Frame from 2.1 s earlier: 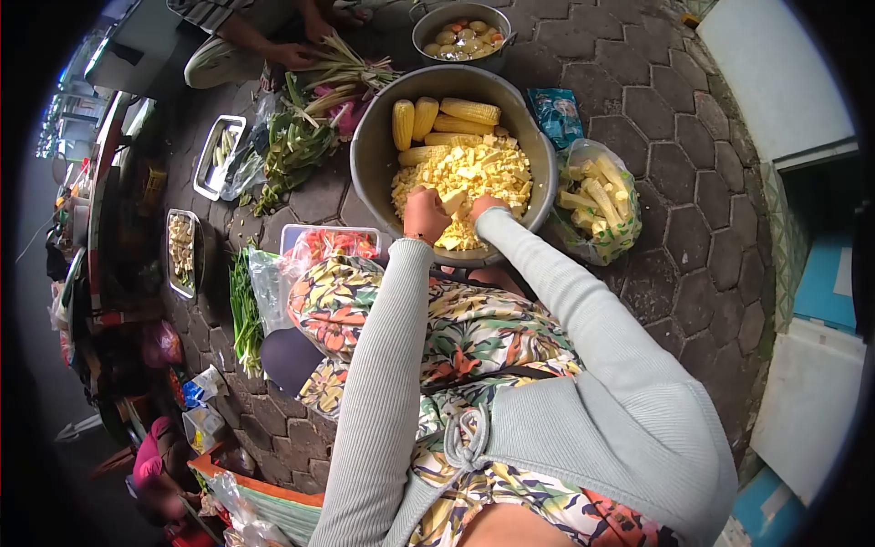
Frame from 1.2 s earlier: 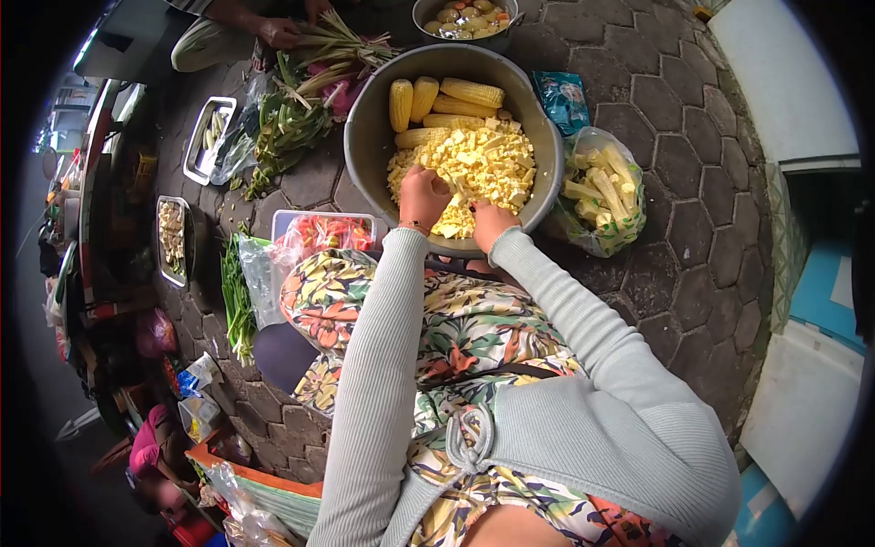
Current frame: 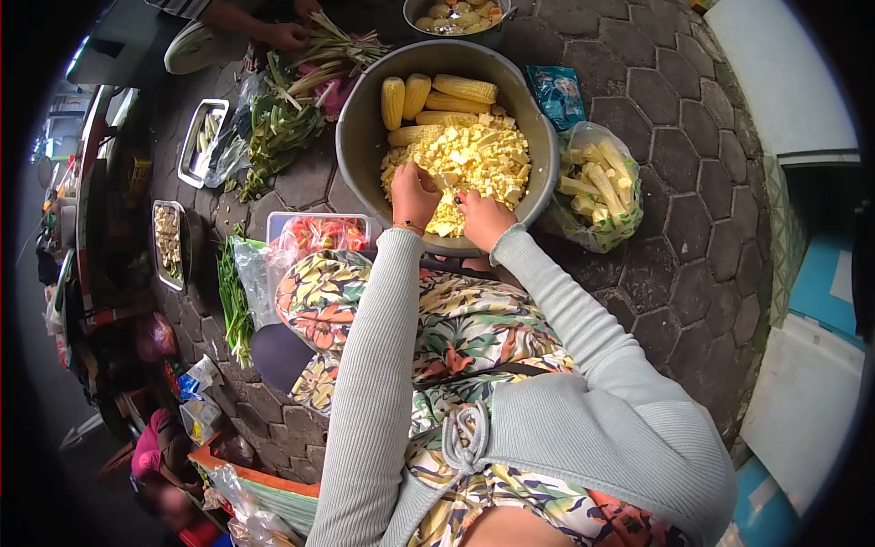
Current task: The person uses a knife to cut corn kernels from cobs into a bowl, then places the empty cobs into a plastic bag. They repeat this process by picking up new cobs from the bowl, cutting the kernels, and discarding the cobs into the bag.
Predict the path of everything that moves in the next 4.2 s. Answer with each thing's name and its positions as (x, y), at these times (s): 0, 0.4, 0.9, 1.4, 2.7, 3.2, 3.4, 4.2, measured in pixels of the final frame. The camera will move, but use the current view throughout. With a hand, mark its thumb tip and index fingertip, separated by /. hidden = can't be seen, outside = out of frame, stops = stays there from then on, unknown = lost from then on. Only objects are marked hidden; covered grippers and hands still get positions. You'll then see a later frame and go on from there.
small red-handled knife: (455, 197) (455, 197) (458, 195) hidden hidden (484, 196) stops
mostly stripped corn cob: (432, 183) (436, 184) (437, 183) (436, 180) (593, 158) (576, 156) stops
left hand: (431, 187)/(424, 180) (435, 187)/(430, 184) (443, 189)/(432, 183) (437, 187)/(422, 183) (596, 156)/(580, 140) (413, 113)/(410, 112) (377, 145)/(380, 134) (405, 150)/(406, 126)
right hand: (464, 207)/(475, 205) (467, 209)/(473, 205) (472, 207)/(475, 205) (473, 209)/(474, 206) (483, 241)/(482, 217) (498, 213)/(506, 213) stops

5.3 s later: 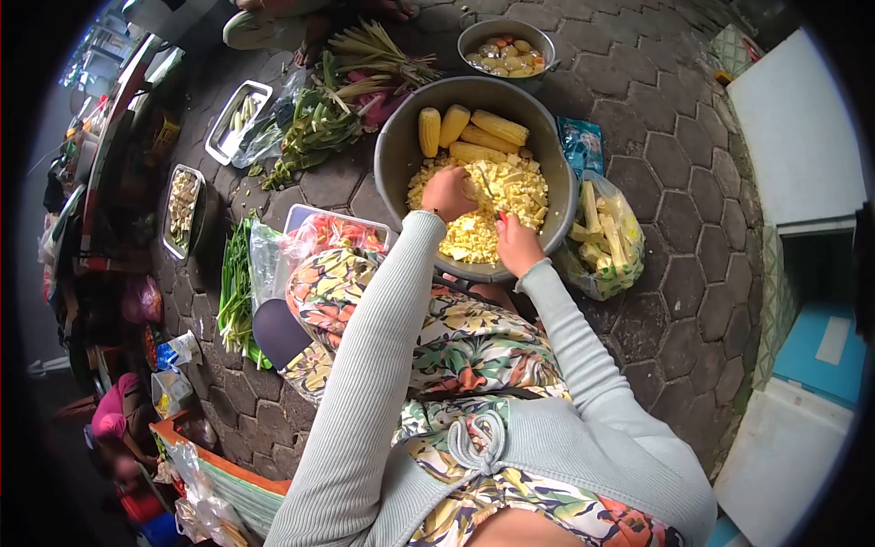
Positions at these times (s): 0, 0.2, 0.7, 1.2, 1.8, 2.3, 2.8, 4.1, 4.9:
small red-handled knife: (495, 209) (488, 209) (486, 210) (486, 206) (490, 229) (481, 214) (485, 222) (483, 217) (500, 212)
right hand: (500, 222)/(508, 227) (490, 222)/(500, 224) (489, 223)/(502, 223) (491, 217)/(501, 219) (492, 240)/(497, 241) (483, 226)/(491, 228) (484, 237)/(487, 237) (485, 231)/(486, 228) (503, 229)/(510, 233)

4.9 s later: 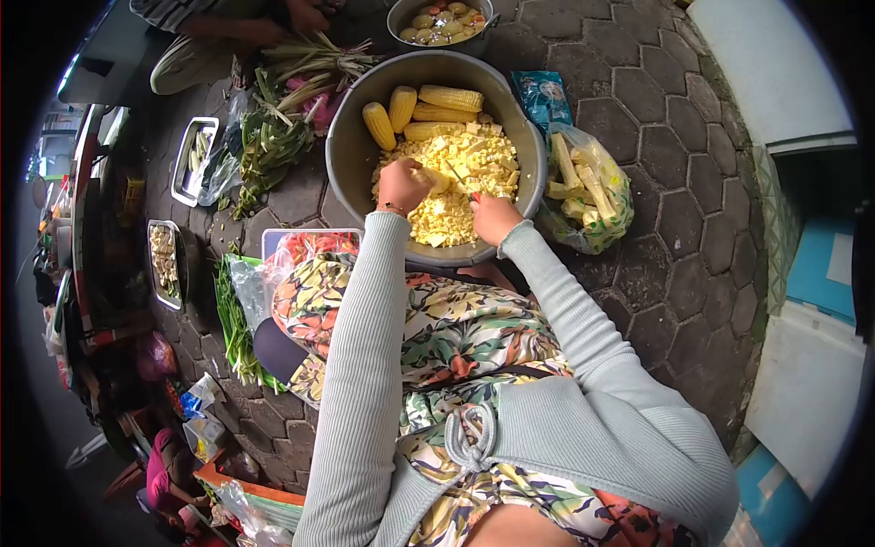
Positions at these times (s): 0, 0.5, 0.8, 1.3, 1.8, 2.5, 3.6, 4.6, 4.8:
small red-handled knife: (466, 190) (448, 198) (449, 203) (464, 208) (480, 212) (447, 197) hidden (452, 202) (454, 204)
left hand: (431, 180)/(416, 166) (431, 183)/(419, 173) (433, 186)/(421, 174) (433, 188)/(420, 177) (423, 182)/(410, 174) (429, 191)/(422, 183) stops
right hand: (473, 207)/(483, 209) (452, 209)/(463, 208) (453, 210)/(463, 208) (454, 213)/(461, 211) (483, 230)/(491, 234) (451, 210)/(461, 207) (455, 215)/(460, 209) (458, 217)/(471, 215) (459, 216)/(472, 215)

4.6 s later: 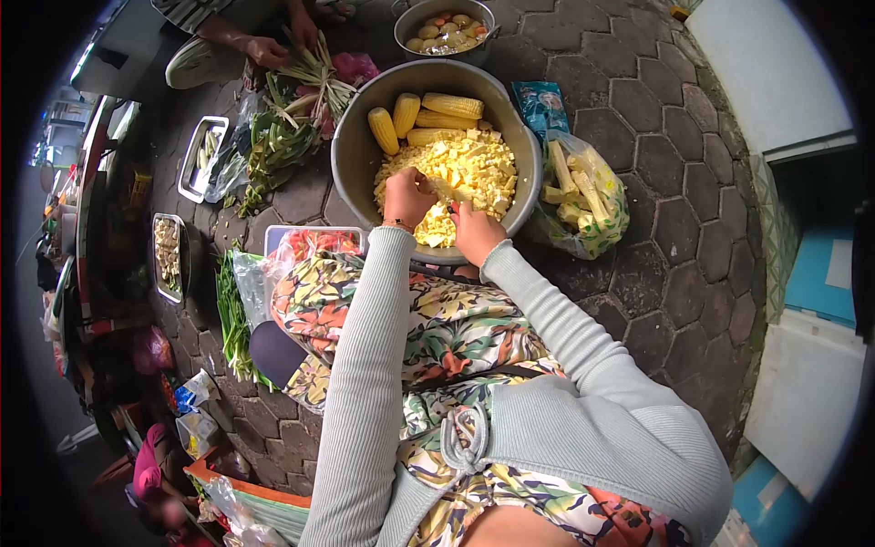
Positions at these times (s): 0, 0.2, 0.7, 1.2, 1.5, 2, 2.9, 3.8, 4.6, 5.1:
left hand: (433, 195)/(423, 184) (433, 192)/(423, 186) (436, 190)/(422, 183) (436, 189)/(424, 181) (429, 188)/(420, 181) (416, 185)/(403, 174) (429, 203)/(410, 193) (430, 200)/(410, 195) stops

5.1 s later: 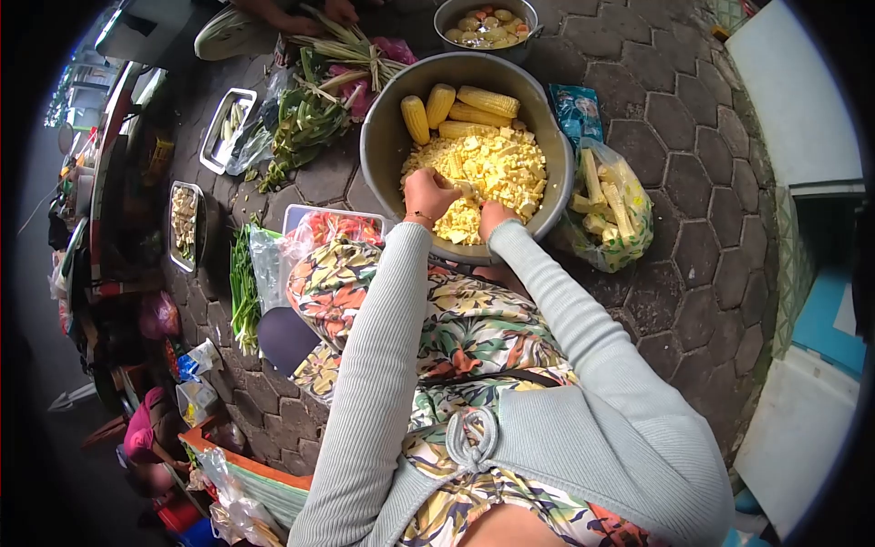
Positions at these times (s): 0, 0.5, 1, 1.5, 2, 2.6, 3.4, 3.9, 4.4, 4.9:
small red-handled knife: (477, 201) (497, 200) (475, 201) (486, 199) (480, 199) (471, 198) (491, 210) (484, 206) stops
left hand: (459, 192)/(441, 187) (448, 189)/(438, 179) (458, 192)/(447, 179) (462, 188)/(448, 176) (453, 189)/(438, 181) (456, 189)/(445, 179) (454, 184)/(435, 182) (441, 182)/(433, 179) (454, 189)/(439, 182) (452, 192)/(441, 180)

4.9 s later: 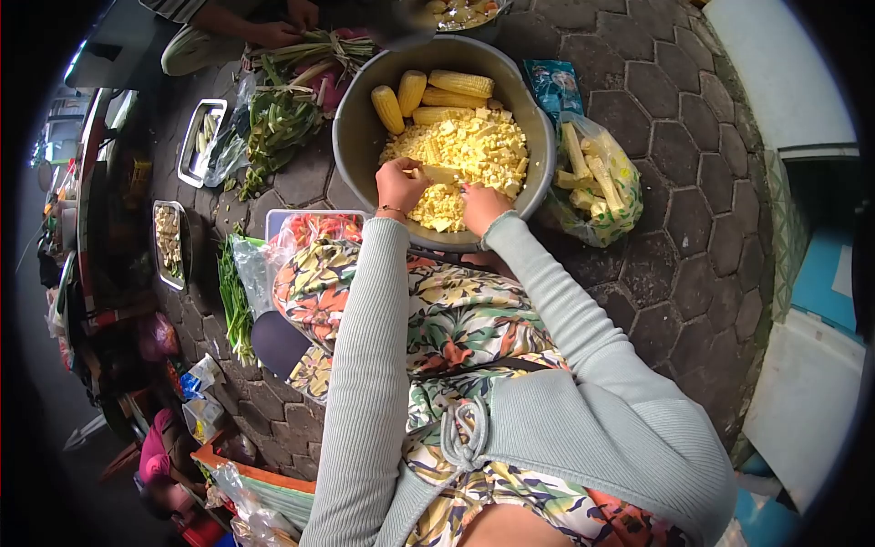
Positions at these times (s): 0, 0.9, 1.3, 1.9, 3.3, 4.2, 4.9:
right hand: (465, 198)/(473, 199) (461, 197)/(464, 191) (470, 200)/(475, 190) (477, 200)/(482, 191) (478, 205)/(480, 191) (484, 194)/(489, 184) (474, 199)/(482, 192)

